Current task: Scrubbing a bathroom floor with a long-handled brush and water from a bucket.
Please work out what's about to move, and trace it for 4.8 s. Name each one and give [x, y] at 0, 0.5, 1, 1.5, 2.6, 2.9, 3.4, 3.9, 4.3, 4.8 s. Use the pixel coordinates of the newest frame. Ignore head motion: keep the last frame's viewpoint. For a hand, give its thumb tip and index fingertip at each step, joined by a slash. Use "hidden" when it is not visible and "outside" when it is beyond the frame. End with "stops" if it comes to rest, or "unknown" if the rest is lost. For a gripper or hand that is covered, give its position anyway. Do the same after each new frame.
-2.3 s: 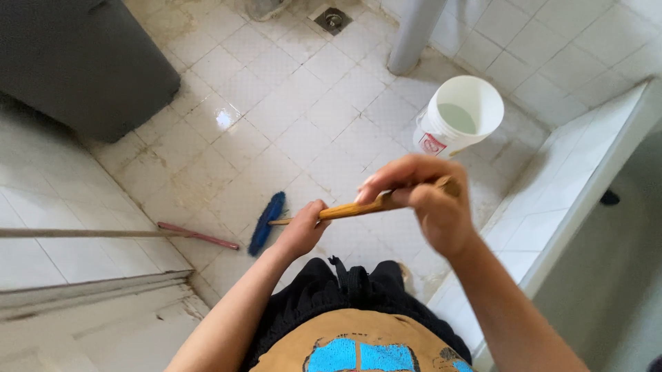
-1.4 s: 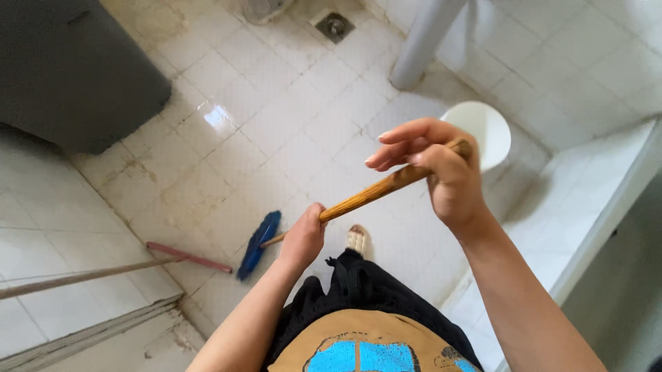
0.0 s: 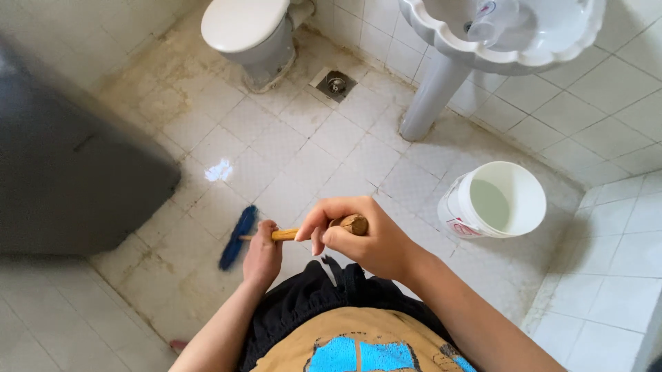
blue scrub brush with long wooden handle: [281, 235] [268, 186] [265, 128] [287, 118] [187, 20] [211, 10] [232, 54] [273, 128] [316, 104] [351, 142]
left hand: [280, 238]/[273, 226] [278, 200]/[273, 194] [281, 161]/[271, 162] [294, 160]/[290, 160] [220, 62]/[213, 64] [242, 59]/[236, 55] [257, 95]/[247, 99] [284, 165]/[273, 166] [326, 143]/[312, 149] [354, 170]/[342, 172]
right hand: [328, 238]/[306, 241] [306, 144]/[290, 144] [294, 39]/[293, 50] [309, 12]/[296, 25] outside outside outside [309, 36]/[315, 42] outside/[381, 6] [441, 20]/[451, 43]

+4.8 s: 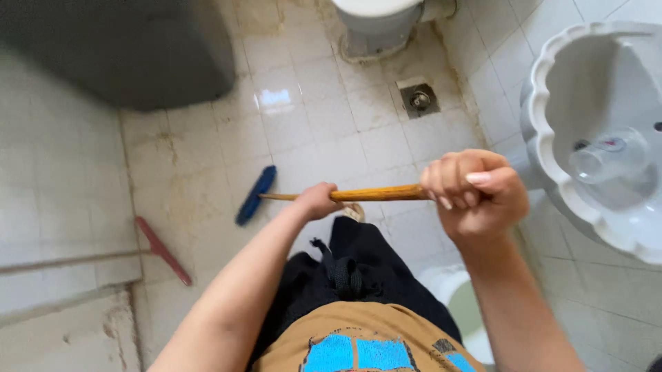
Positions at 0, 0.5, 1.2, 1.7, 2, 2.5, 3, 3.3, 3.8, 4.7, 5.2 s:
blue scrub brush with long wooden handle: [343, 195] [297, 301] outside outside outside outside outside outside outside outside [401, 367]
left hand: [344, 208]/[334, 201] [307, 291]/[295, 281] outside outside outside outside outside outside outside outside [380, 316]/[379, 309]
right hand: [484, 177]/[481, 203] [407, 341]/[410, 351] outside outside outside outside outside outside outside outside outside

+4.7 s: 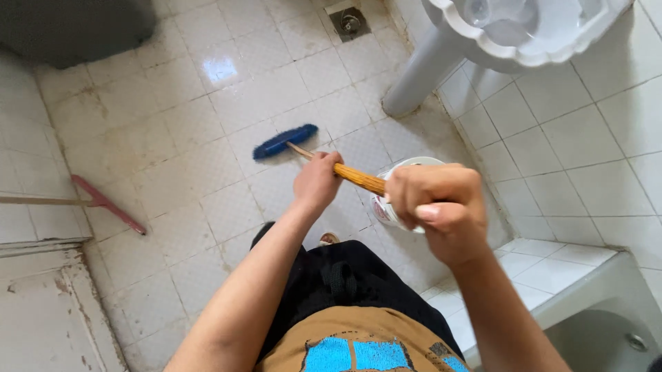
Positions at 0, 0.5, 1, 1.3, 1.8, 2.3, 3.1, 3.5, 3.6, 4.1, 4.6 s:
blue scrub brush with long wooden handle: [345, 173] [277, 101] [195, 42] [171, 24] outside outside outside outside outside outside outside
left hand: [342, 173]/[340, 167] [284, 121]/[283, 115] [221, 79]/[219, 72] [209, 64]/[203, 60] [206, 10]/[201, 7] outside outside outside outside outside outside
right hand: [429, 215]/[430, 222] [306, 103]/[320, 119] [171, 7]/[190, 28] outside outside outside outside outside outside outside outside

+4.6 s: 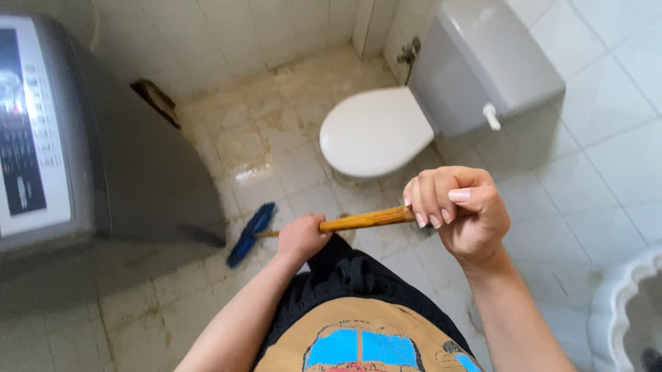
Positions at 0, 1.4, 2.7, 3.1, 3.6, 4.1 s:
blue scrub brush with long wooden handle: [332, 225] [304, 24] outside outside [343, 2] [337, 39]
left hand: [329, 229]/[324, 226] [297, 84]/[293, 83] [317, 34]/[320, 25] [332, 13]/[329, 8] [347, 42]/[341, 41] [345, 85]/[335, 87]
right hand: [462, 194]/[456, 217] outside outside outside outside outside

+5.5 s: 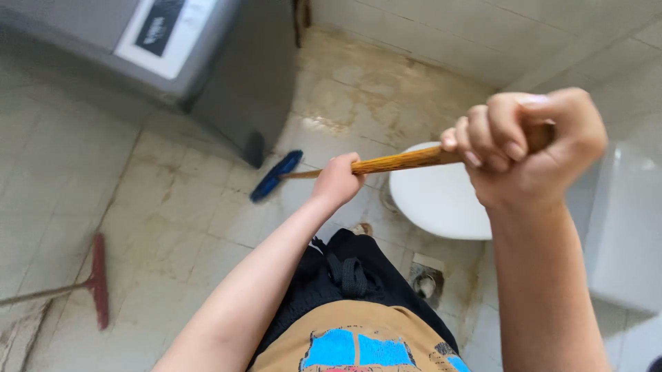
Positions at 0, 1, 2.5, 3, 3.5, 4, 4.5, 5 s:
blue scrub brush with long wooden handle: [365, 166] [121, 286] [152, 361] outside outside outside outside outside
left hand: [365, 172]/[357, 171] [166, 259]/[161, 265] [199, 334]/[202, 341] [133, 363]/[129, 369] outside outside outside outside
right hand: [543, 94]/[526, 149] [72, 249]/[109, 267] [10, 353]/[40, 325] outside outside outside outside outside

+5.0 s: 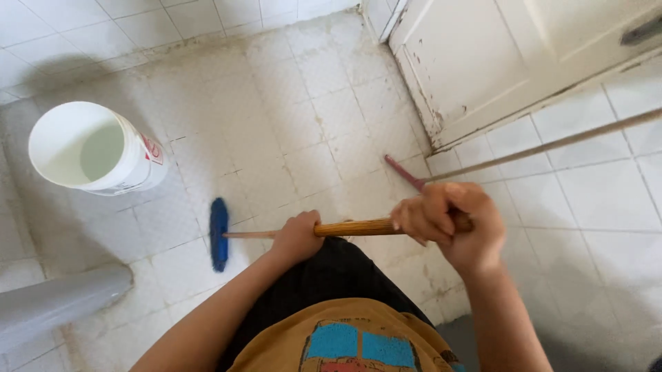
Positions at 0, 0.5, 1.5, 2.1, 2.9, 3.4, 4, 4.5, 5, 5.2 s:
blue scrub brush with long wooden handle: [327, 229] [406, 179] [403, 98] [308, 37] outside outside outside outside outside outside
left hand: [324, 230]/[317, 228] [380, 185]/[381, 179] [384, 118]/[384, 114] [312, 75]/[312, 75] [234, 48]/[231, 38] outside outside outside outside [172, 6]/outside
right hand: [459, 190]/[458, 228] [597, 155]/[579, 188] [567, 49]/[551, 80] outside outside outside outside outside unknown

